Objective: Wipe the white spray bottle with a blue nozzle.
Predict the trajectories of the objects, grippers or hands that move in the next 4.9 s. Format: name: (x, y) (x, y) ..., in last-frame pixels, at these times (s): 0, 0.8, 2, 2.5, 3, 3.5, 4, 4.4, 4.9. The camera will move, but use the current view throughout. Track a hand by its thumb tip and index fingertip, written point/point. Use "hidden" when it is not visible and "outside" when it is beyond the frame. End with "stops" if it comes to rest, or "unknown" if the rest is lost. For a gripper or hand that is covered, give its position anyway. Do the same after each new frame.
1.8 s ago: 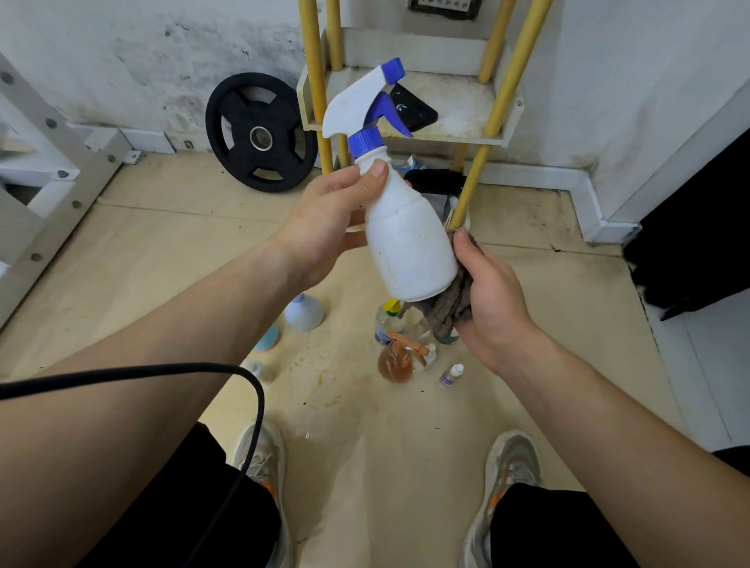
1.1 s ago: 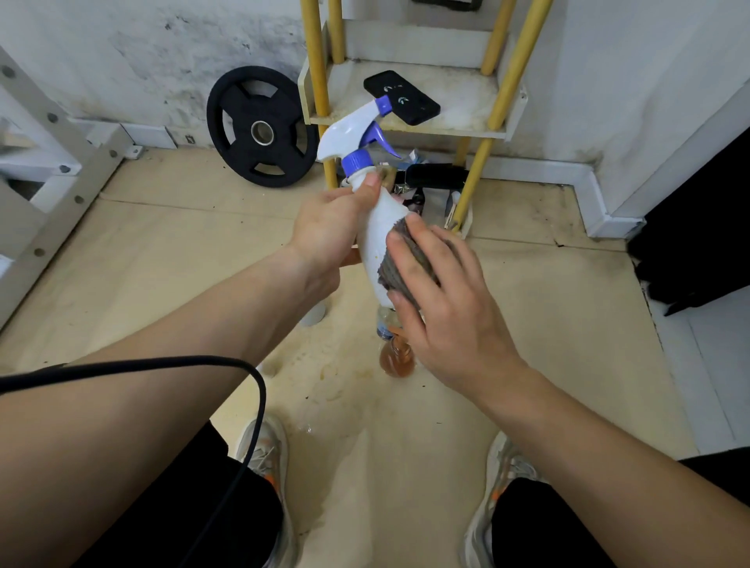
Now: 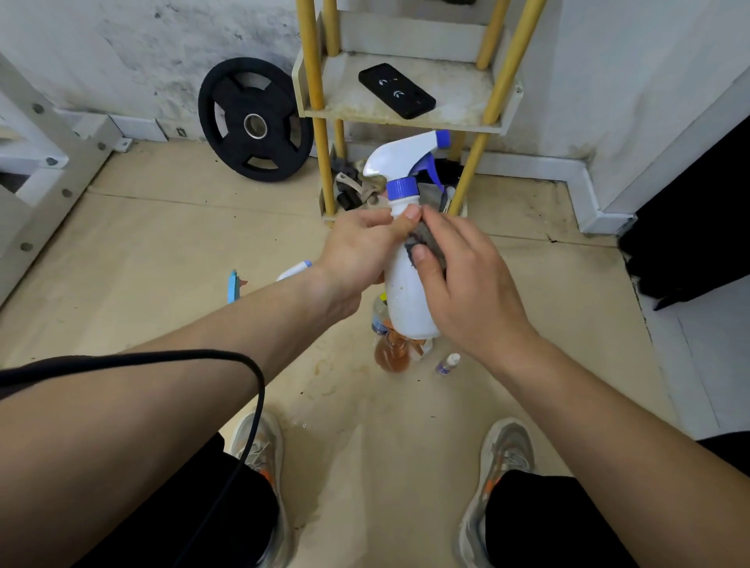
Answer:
white spray bottle with blue nozzle: (407, 252) (395, 226) (403, 252) (392, 250) (380, 235) (405, 226) (406, 242) (390, 226) (393, 234)
dark gray cleaning rag: (424, 244) (439, 303) (426, 238) (408, 254) (432, 300) (448, 310) (421, 234) (413, 249) (443, 297)
left hand: (417, 207)/(421, 228) (379, 190)/(397, 202) (404, 215)/(409, 214) (395, 216)/(399, 223) (362, 193)/(360, 199) (395, 195)/(405, 189) (413, 210)/(416, 207) (399, 198)/(398, 205) (389, 197)/(379, 204)
right hand: (421, 242)/(423, 206) (447, 254)/(428, 262) (422, 241)/(431, 205) (408, 271)/(414, 226) (439, 258)/(420, 253) (448, 259)/(423, 263) (421, 242)/(430, 200) (414, 267)/(408, 226) (439, 252)/(421, 251)

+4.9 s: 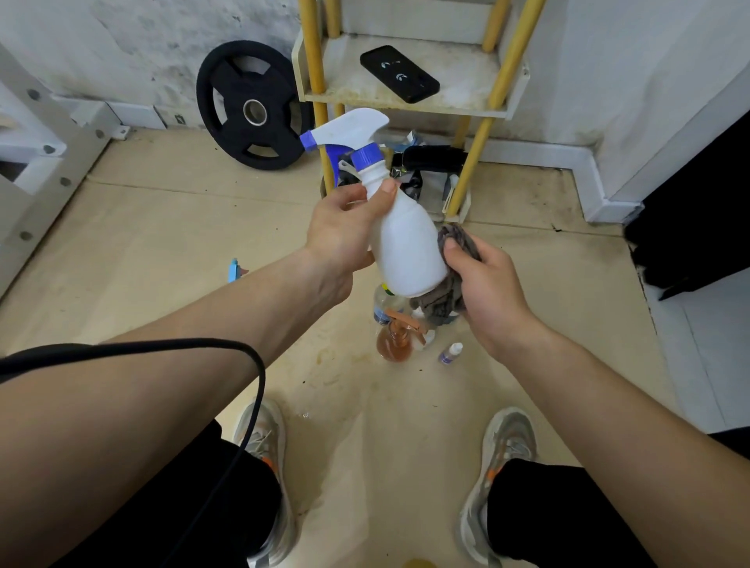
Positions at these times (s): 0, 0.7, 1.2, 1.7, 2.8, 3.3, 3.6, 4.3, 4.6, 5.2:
white spray bottle with blue nozzle: (396, 219) (410, 216) (398, 203) (423, 234) (424, 247) (420, 251) (422, 260) (413, 250) (393, 214) (384, 249)
dark gray cleaning rag: (446, 283) (449, 297) (411, 235) (464, 225) (461, 226) (451, 225) (452, 227) (435, 240) (431, 256) (422, 306)
left hand: (392, 181)/(381, 189) (399, 181)/(418, 183) (398, 185)/(415, 199) (412, 199)/(425, 202) (412, 215)/(418, 228) (422, 210)/(433, 225) (429, 224)/(434, 225) (417, 210)/(418, 199) (386, 184)/(381, 176) (387, 225)/(385, 204)
right hand: (443, 238)/(425, 237) (449, 234)/(426, 243) (410, 267)/(404, 221) (450, 224)/(451, 191) (447, 228)/(447, 199) (437, 224)/(438, 195) (437, 226)/(436, 197) (431, 237)/(438, 204) (432, 259)/(438, 224) (423, 266)/(414, 290)

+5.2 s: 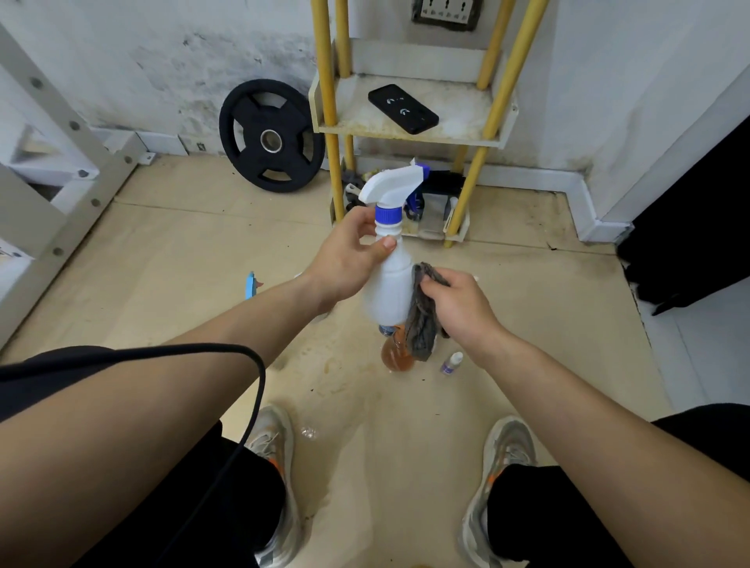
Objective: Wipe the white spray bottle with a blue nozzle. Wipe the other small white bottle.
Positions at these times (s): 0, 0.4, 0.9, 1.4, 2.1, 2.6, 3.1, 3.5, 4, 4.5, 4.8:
white spray bottle with blue nozzle: (389, 260) (347, 307) (357, 331) (367, 333) stops
dark gray cleaning rag: (423, 310) (401, 373) (394, 391) (388, 395) (342, 399) (343, 399) (356, 381) (387, 311) (442, 253) (424, 225) (417, 246)
small white bottle with blue and orange label: hidden hidden (267, 355) (267, 355) (264, 354) (262, 354) (284, 344) (330, 288) (394, 232) (410, 229) (398, 223)
left hand: (392, 239)/(391, 221) (349, 296)/(341, 277) (366, 338)/(352, 321) (372, 339)/(361, 328) (267, 350)/(245, 334) (261, 359)/(256, 346) (280, 333)/(276, 330) (320, 255)/(320, 258) (381, 182)/(386, 204) (409, 175)/(399, 211) (389, 177)/(384, 210)
right hand: (423, 274)/(416, 296) (387, 338)/(380, 342) (386, 360)/(385, 372) (383, 367)/(378, 376) (334, 374)/(337, 386) (336, 376)/(341, 386) (347, 351)/(351, 361) (381, 274)/(370, 279) (443, 217)/(422, 205) (419, 233)/(426, 187) (410, 255)/(420, 206)

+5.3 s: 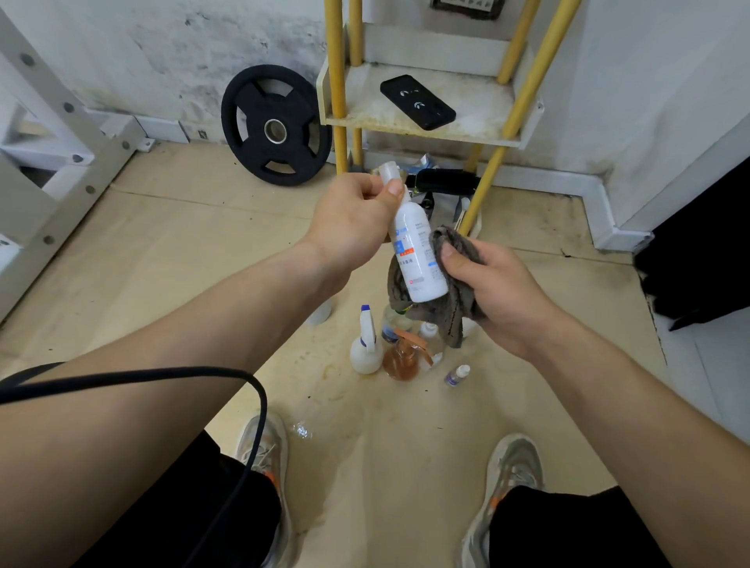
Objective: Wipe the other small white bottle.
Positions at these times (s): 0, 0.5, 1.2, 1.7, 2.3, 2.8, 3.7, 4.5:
dark gray cleaning rag: (443, 293) (435, 259) (449, 303) (431, 259) (453, 289) (447, 267) (437, 277) (423, 281)
small white bottle with blue and orange label: (414, 240) (412, 234) (420, 244) (414, 236) (415, 252) (423, 261) (407, 243) (405, 249)
left hand: (393, 180)/(399, 212) (398, 189)/(405, 225) (409, 202)/(417, 209) (417, 202)/(409, 216) (410, 203)/(404, 216) (419, 218)/(420, 227) (398, 202)/(402, 209) (392, 210)/(406, 216)
right hand: (437, 249)/(419, 253) (423, 262)/(432, 228) (441, 249)/(420, 254) (424, 271)/(439, 221) (438, 257)/(422, 252) (437, 253)/(428, 249) (422, 268)/(417, 255) (420, 285)/(433, 243)

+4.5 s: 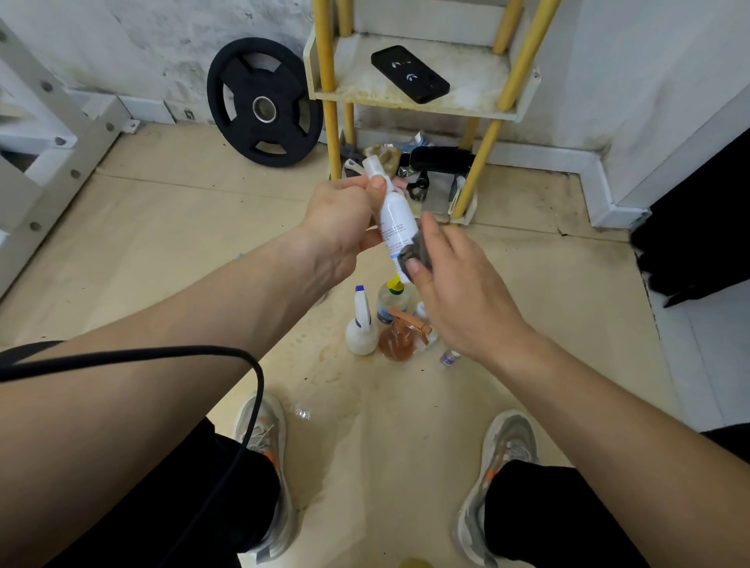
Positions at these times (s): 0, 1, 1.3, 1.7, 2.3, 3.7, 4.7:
dark gray cleaning rag: (415, 256) (438, 267) (426, 244) (455, 276) (422, 260) (437, 264) (450, 304)
small white bottle with blue and orange label: (396, 223) (409, 241) (412, 244) (429, 260) (405, 250) (420, 255) (421, 260)
left hand: (382, 183)/(397, 189) (407, 198)/(401, 202) (422, 209)/(413, 211) (428, 212)/(433, 221) (409, 204)/(400, 218) (421, 223)/(411, 240) (418, 217)/(416, 230)
right hand: (412, 260)/(425, 217) (422, 241)/(411, 240) (424, 239)/(427, 217) (439, 221)/(427, 249) (412, 255)/(416, 250) (425, 256)/(432, 248) (430, 270)/(424, 273)

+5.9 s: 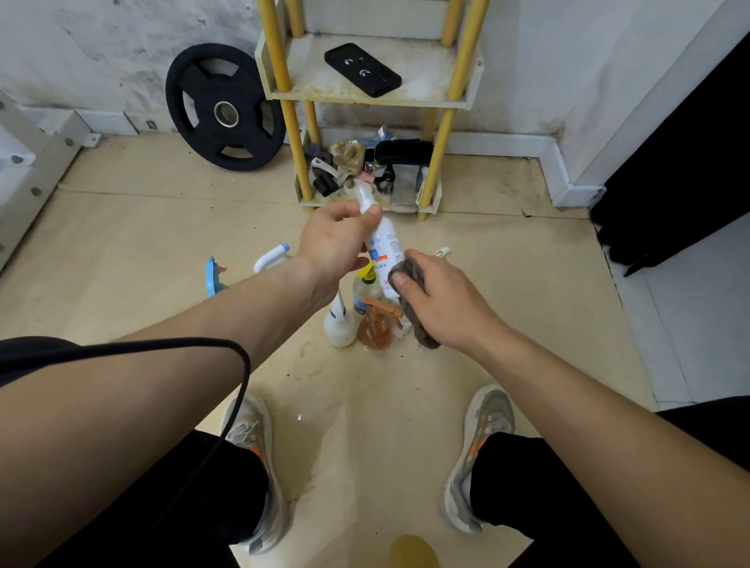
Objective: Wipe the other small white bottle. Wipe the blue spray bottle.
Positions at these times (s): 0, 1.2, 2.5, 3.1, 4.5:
dark gray cleaning rag: (414, 301) (446, 398) (299, 349) (297, 340) (343, 220)
small white bottle with blue and orange label: (383, 246) (413, 345) (400, 346) stops
blue spray bottle with pink trigger: (214, 279) (214, 279) (214, 279) (224, 284) (340, 235)
left hand: (379, 207)/(374, 216) (411, 354)/(407, 347) (217, 286)/(192, 291) (203, 262)/(198, 263) (317, 157)/(325, 178)
right hand: (397, 277)/(403, 286) (431, 368)/(439, 384) (278, 326)/(290, 334) (279, 314)/(289, 324) (342, 204)/(343, 183)

